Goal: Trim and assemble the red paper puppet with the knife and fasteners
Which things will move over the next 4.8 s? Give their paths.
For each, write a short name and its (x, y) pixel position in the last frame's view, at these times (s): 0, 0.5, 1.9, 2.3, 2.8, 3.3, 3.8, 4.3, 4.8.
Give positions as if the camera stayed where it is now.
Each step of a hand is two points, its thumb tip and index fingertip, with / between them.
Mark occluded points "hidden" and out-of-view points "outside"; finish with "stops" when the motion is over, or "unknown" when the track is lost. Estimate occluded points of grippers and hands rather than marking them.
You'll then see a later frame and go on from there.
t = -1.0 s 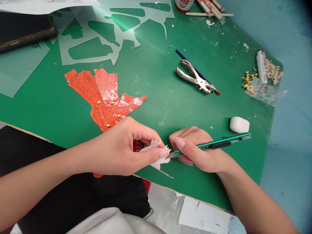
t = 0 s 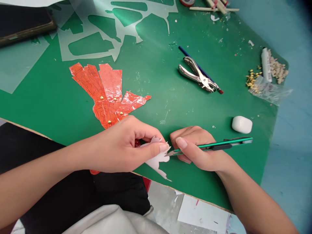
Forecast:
green utility knife: (212, 146) (211, 153) (211, 149) (211, 146) (210, 150) (213, 146) (210, 149) (209, 151) (214, 149)
left hand: (168, 147)/(157, 162) (171, 144)/(161, 154) (169, 150)/(159, 160) (168, 150)/(161, 161) (167, 146)/(157, 162) (168, 143)/(162, 158) (167, 144)/(164, 160) (169, 146)/(165, 161) (174, 144)/(163, 146)
right hand: (176, 141)/(195, 161) (180, 138)/(192, 160) (175, 143)/(194, 163) (180, 139)/(197, 162) (176, 141)/(192, 163) (182, 138)/(202, 164) (177, 139)/(193, 163) (176, 143)/(191, 163) (184, 135)/(192, 161)

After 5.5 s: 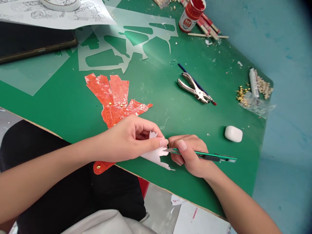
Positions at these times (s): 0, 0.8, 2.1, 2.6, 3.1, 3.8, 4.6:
left hand: (170, 148)/(162, 152) (170, 155)/(164, 157) (170, 157)/(165, 160) (172, 163)/(164, 162) (169, 162)/(163, 162) (169, 157)/(163, 159) (168, 159)/(163, 161)
right hand: (177, 142)/(185, 165) (172, 149)/(192, 169) (170, 151)/(186, 174) (170, 156)/(190, 174) (177, 155)/(200, 170) (170, 150)/(188, 175) (173, 148)/(190, 172)

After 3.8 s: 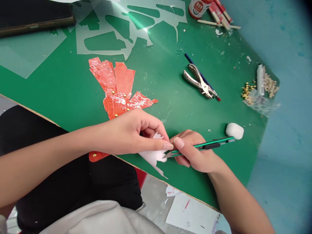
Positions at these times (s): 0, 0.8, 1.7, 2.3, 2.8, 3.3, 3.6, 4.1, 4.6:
red paper puppet: (117, 103) (118, 102) (117, 101) (112, 101) (113, 104) (128, 112) (131, 109) (129, 108) (133, 116)
green utility knife: (201, 146) (201, 146) (204, 149) (207, 144) (211, 137) (222, 135) (218, 138) (209, 142) (219, 136)
left hand: (172, 150)/(164, 152) (170, 151)/(164, 153) (172, 135)/(164, 140) (171, 133)/(163, 139) (168, 154)/(165, 155) (162, 175)/(171, 152) (175, 154)/(178, 141) (180, 145)/(175, 143) (144, 210)/(158, 203)
right hand: (172, 142)/(188, 168) (176, 141)/(191, 166) (174, 140)/(188, 165) (185, 129)/(192, 161) (197, 121)/(201, 155) (208, 114)/(204, 150) (203, 118)/(197, 151) (190, 128)/(186, 154) (208, 115)/(199, 150)

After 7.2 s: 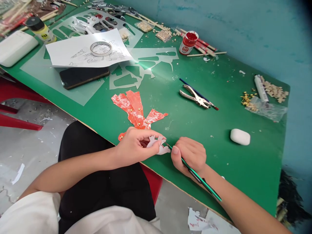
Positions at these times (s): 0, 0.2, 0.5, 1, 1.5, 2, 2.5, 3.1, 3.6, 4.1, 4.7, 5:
red paper puppet: (139, 122) (139, 121) (140, 124) (145, 121) (145, 122) (145, 123) (145, 123) (145, 123) (145, 123) (145, 123) (147, 126) (151, 128)
green utility knife: (193, 172) (192, 172) (208, 158) (207, 163) (204, 192) (203, 193) (203, 194) (202, 193) (202, 194) (202, 194) (208, 184) (219, 174)
left hand: (162, 144)/(164, 143) (164, 144)/(164, 143) (160, 152)/(164, 153) (158, 187)/(167, 162) (157, 182)/(166, 167) (157, 179)/(163, 166) (156, 176)/(164, 165) (157, 174)/(163, 165) (158, 174)/(163, 165) (157, 174)/(163, 165) (155, 180)/(163, 171) (156, 164)/(163, 164)
right hand: (172, 147)/(178, 161) (172, 148)/(178, 162) (187, 140)/(192, 158) (175, 150)/(191, 165) (172, 166)/(184, 180) (174, 165)/(182, 179) (173, 165)/(182, 180) (172, 165)/(181, 179) (172, 165)/(181, 179) (173, 165)/(182, 180) (181, 164)/(192, 181) (200, 152)/(205, 174)

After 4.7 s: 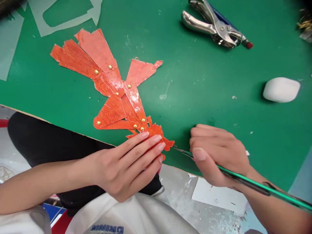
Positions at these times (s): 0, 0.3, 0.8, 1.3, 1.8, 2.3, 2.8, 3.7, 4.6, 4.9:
red paper puppet: (125, 98) (128, 100) (121, 97) (119, 98) (120, 98) (119, 98) (119, 97) (120, 98) (117, 100) (122, 98)
green utility knife: (240, 178) (267, 164) (264, 173) (211, 201) (185, 192) (181, 192) (179, 192) (175, 187) (176, 189) (167, 180)
left hand: (152, 170)/(162, 158) (149, 156)/(159, 158) (142, 134)/(144, 136) (143, 135)/(143, 133) (142, 136)/(140, 134) (142, 136)/(140, 133) (141, 135)/(139, 134) (143, 134)/(141, 133) (141, 149)/(138, 156) (136, 170)/(142, 172)
right hand: (189, 147)/(208, 170) (225, 127)/(232, 160) (215, 137)/(227, 165) (175, 150)/(181, 169) (162, 156)/(166, 164) (160, 155)/(163, 161) (159, 154)/(163, 161) (157, 151)/(162, 158) (153, 179)/(165, 166) (151, 185)/(161, 168)

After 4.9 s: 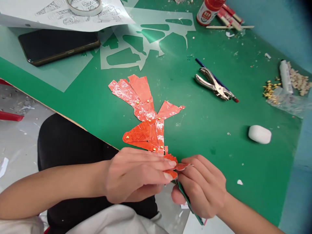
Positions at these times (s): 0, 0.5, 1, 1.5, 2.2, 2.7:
green utility knife: (185, 195) (182, 195) (183, 195) (183, 195) (191, 204) (186, 202)
left hand: (164, 182)/(172, 184) (165, 187)/(171, 184) (164, 186)/(171, 183) (166, 181)/(170, 182) (167, 163)/(171, 162) (166, 161)/(173, 162)
right hand: (176, 197)/(176, 185) (175, 192)/(174, 182) (175, 192)/(174, 183) (176, 192)/(174, 182) (177, 182)/(174, 180) (175, 177)/(173, 179)

